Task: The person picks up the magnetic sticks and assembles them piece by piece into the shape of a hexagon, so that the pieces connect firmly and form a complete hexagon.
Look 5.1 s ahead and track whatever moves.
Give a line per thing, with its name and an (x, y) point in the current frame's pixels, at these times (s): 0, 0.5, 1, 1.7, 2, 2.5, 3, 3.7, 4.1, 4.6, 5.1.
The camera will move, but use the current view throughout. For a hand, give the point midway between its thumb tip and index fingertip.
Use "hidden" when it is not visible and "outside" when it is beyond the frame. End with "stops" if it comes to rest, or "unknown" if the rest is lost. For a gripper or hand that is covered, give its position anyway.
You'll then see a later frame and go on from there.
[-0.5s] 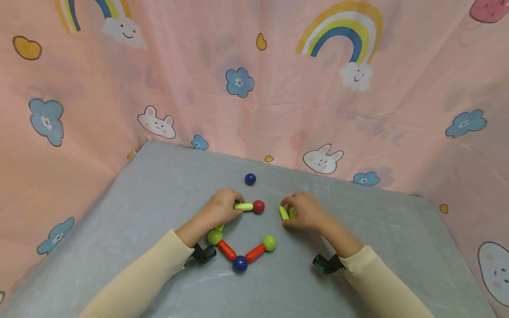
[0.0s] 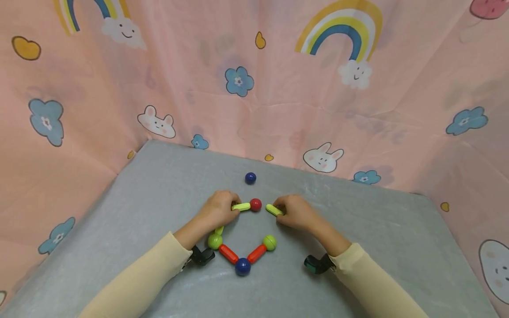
lime green magnetic stick: (274, 210) (266, 210) (263, 207) (249, 203) stops
dark blue magnetic ball: (251, 178) (251, 178) (251, 178) (251, 178) (251, 178) (252, 180) (255, 181) (263, 202) stops
lime green magnetic stick: (291, 215) (291, 215) (291, 215) (291, 215) (291, 215) (291, 215) (291, 215) (291, 215) (292, 217) (281, 219) (268, 217)
right hand: (283, 212) (275, 210) (273, 208) (265, 194) (261, 177) (258, 179) (261, 180) (269, 202) (295, 203) (286, 215) (275, 216)

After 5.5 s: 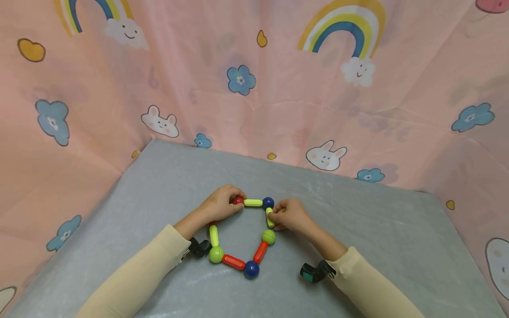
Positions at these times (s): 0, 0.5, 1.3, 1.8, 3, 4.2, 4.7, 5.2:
magnetic stick and ball assembly: (240, 236) (241, 236) (244, 234) (261, 228) (272, 216) (274, 209) stops
lime green magnetic stick: (253, 203) (253, 205) (255, 204) (271, 200) (289, 197) (295, 195) stops
dark blue magnetic ball: (268, 203) (268, 206) (270, 205) (284, 201) (303, 200) (305, 203) (307, 205) (307, 208)
lime green magnetic stick: (270, 217) (270, 221) (271, 220) (287, 215) (300, 215) (298, 218) stops
left hand: (252, 202) (252, 202) (245, 202) (247, 211) (252, 203) (260, 194) (259, 191) (257, 191)
right hand: (277, 216) (277, 217) (278, 215) (294, 211) (303, 200) (305, 205) stops

